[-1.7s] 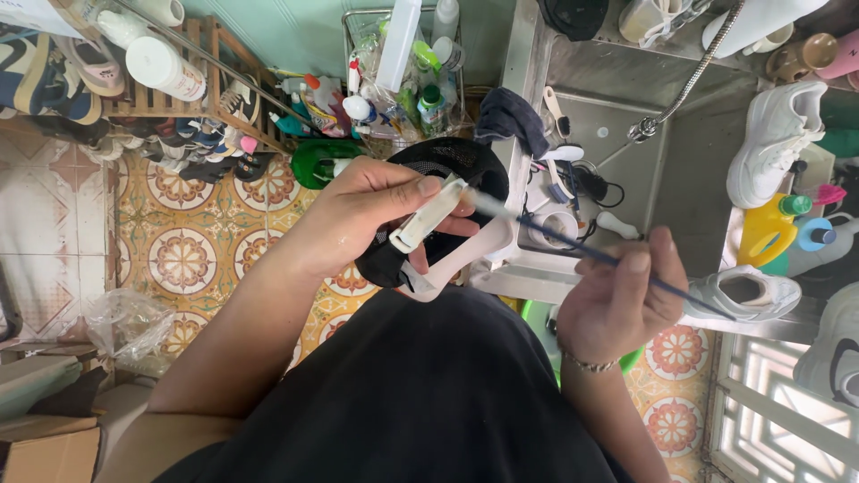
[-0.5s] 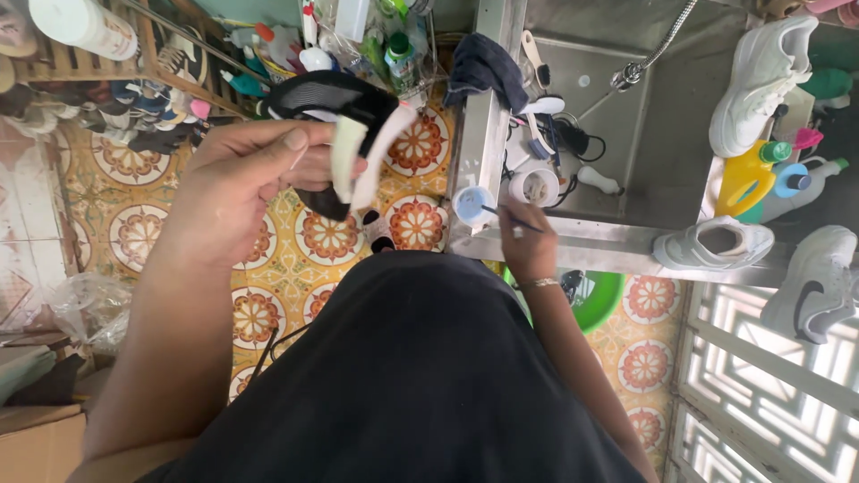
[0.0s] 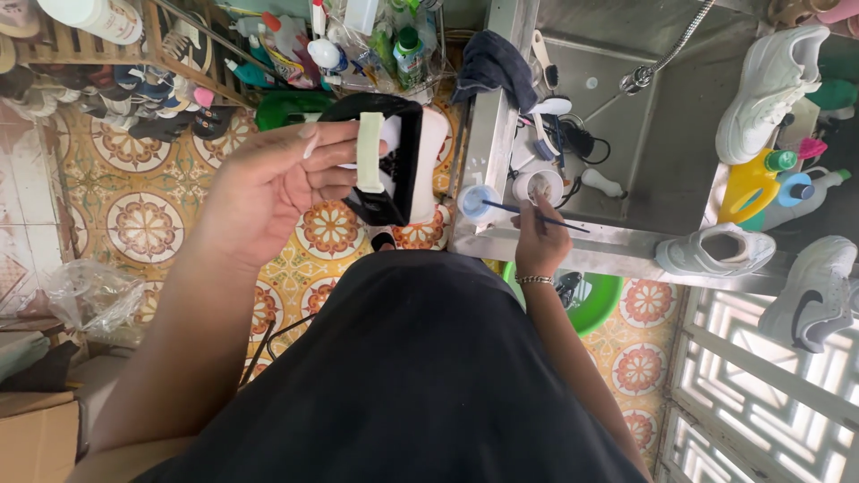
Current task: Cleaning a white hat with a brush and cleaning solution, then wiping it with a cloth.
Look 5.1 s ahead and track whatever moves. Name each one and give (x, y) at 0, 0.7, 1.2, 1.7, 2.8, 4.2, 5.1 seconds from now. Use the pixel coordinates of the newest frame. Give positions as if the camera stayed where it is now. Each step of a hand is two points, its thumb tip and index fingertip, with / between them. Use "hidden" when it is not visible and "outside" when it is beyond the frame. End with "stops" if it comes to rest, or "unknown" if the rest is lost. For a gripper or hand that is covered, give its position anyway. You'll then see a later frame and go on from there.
black and white mesh cap: (383, 157) (377, 152) (395, 167) (405, 170) (375, 158) (332, 213) (306, 231)
thin blue paintbrush: (529, 213) (582, 205) (587, 223) (580, 220) (491, 218) (487, 182) (461, 174)
left hand: (308, 129)/(360, 129) (338, 121)/(394, 133) (371, 138)/(420, 151) (383, 151)/(427, 163) (327, 172)/(349, 139) (237, 242)/(250, 202) (196, 284)/(200, 249)
right hand: (522, 205)/(531, 193) (625, 207)/(629, 182) (607, 217)/(622, 184) (610, 215)/(622, 185) (487, 215)/(489, 207) (521, 184)/(521, 162) (495, 168)/(484, 154)

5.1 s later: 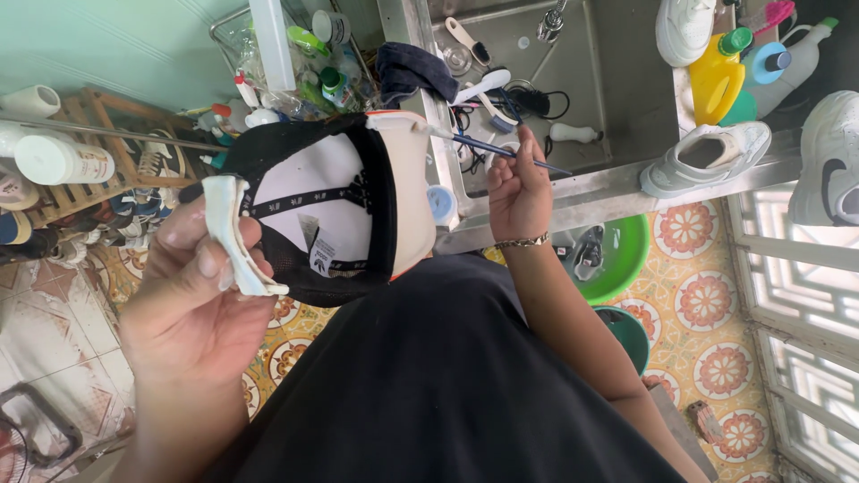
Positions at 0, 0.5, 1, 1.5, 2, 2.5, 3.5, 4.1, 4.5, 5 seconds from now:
black and white mesh cap: (326, 208) (325, 220) (296, 200) (301, 200) (322, 212) (308, 219) (311, 207) (398, 150) (439, 133) (434, 75)
thin blue paintbrush: (494, 149) (488, 140) (524, 183) (475, 207) (544, 186) (493, 175) (507, 181) (567, 180) (561, 143) (561, 178)
left hand: (210, 261)/(215, 223) (203, 276)/(210, 233) (170, 249)/(166, 230) (189, 247)/(190, 216) (214, 257)/(225, 215) (187, 281)/(198, 241) (137, 236)/(161, 207) (250, 76)/(252, 45) (387, 182)/(380, 182) (427, 163)/(432, 173)
right hand: (532, 144)/(522, 128) (527, 129)/(515, 111) (531, 170)/(530, 161) (455, 206)/(456, 192) (576, 184)/(577, 162) (526, 173)/(525, 153) (458, 175)/(459, 173) (511, 159)/(516, 160) (527, 124)/(540, 129) (533, 141)/(538, 139)

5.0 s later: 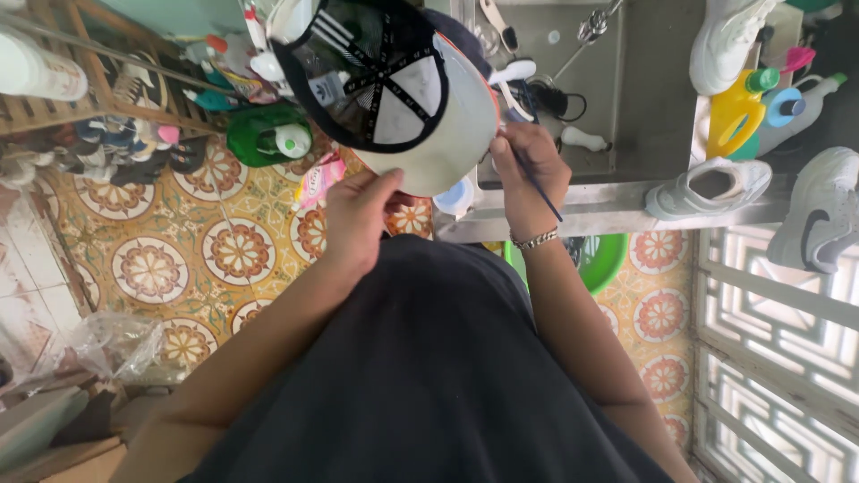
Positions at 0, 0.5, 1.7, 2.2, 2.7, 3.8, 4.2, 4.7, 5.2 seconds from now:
black and white mesh cap: (392, 87) (350, 115) (365, 119) (397, 132) (391, 133) (352, 134) (360, 136) (363, 141) (356, 136)
thin blue paintbrush: (530, 177) (511, 204) (515, 193) (533, 206) (541, 211) hidden hidden hidden hidden
left hand: (395, 175)/(403, 184) (365, 192)/(375, 203) (370, 196)/(376, 213) (387, 208)/(393, 222) (386, 210)/(395, 225) (355, 209)/(367, 220) (360, 212)/(373, 225) (364, 217)/(374, 235) (362, 217)/(372, 235)
right hand: (498, 143)/(502, 140) (497, 202)/(501, 193) (519, 186)/(522, 180) (538, 202)/(543, 198) (538, 211)/(543, 209) (497, 184)/(506, 174) (425, 224)/(433, 192) (446, 222)/(452, 218) (459, 217)/(458, 210)

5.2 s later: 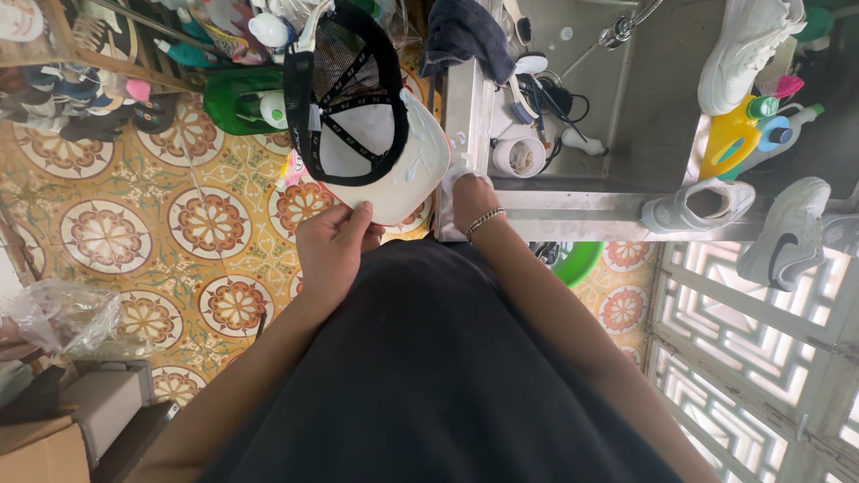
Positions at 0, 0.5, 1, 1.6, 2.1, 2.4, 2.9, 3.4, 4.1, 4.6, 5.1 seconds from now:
black and white mesh cap: (362, 118) (385, 124) (385, 124) (385, 121) (403, 118) (427, 106) (422, 106) (431, 97) (442, 102) (367, 103) (383, 119)
left hand: (366, 205)/(375, 224) (381, 201)/(390, 218) (381, 200)/(391, 219) (383, 195)/(390, 213) (399, 192)/(407, 205) (409, 188)/(421, 205) (411, 193)/(423, 212) (422, 194)/(432, 208) (412, 194)/(418, 206) (365, 186)/(374, 200) (373, 205)/(383, 220)
right hand: (461, 204)/(460, 196) (438, 212)/(445, 175) (451, 207)/(449, 193) (452, 217)/(456, 188) (468, 193)/(464, 174) (455, 233)/(450, 192) (444, 246)/(458, 175) (434, 252)/(433, 165) (456, 237)/(449, 205) (433, 220)/(441, 188) (445, 197)/(444, 182)

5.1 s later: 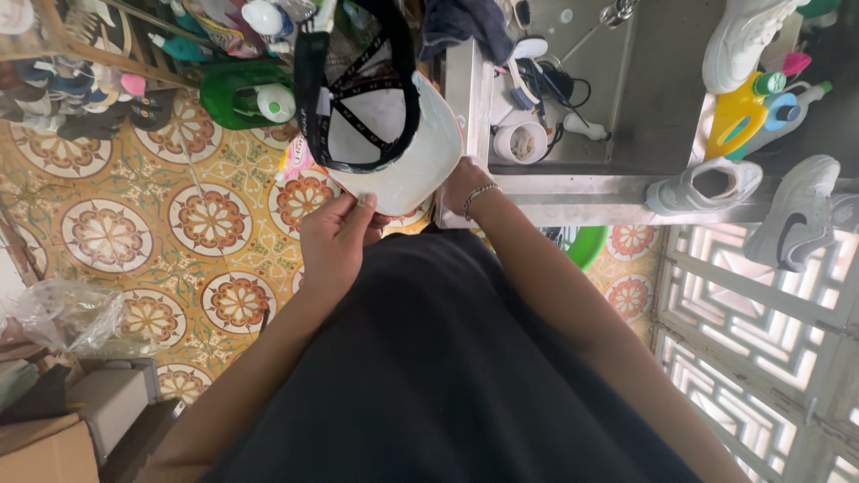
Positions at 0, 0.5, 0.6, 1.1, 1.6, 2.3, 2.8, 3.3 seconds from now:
black and white mesh cap: (376, 107) (364, 114) (367, 113) (368, 116) (359, 114) (382, 107) (403, 99) (383, 102)
left hand: (369, 197)/(380, 213) (364, 204)/(375, 217) (363, 204)/(375, 216) (366, 204)/(378, 216) (362, 204)/(374, 221) (381, 184)/(389, 196) (391, 188)/(402, 197) (376, 192)/(390, 199)
right hand: (443, 188)/(442, 172) (459, 189)/(459, 176) (465, 189)/(461, 178) (454, 198)/(457, 186) (448, 213)/(453, 189) (459, 186)/(458, 170) (415, 228)/(402, 194) (423, 257)/(412, 186)

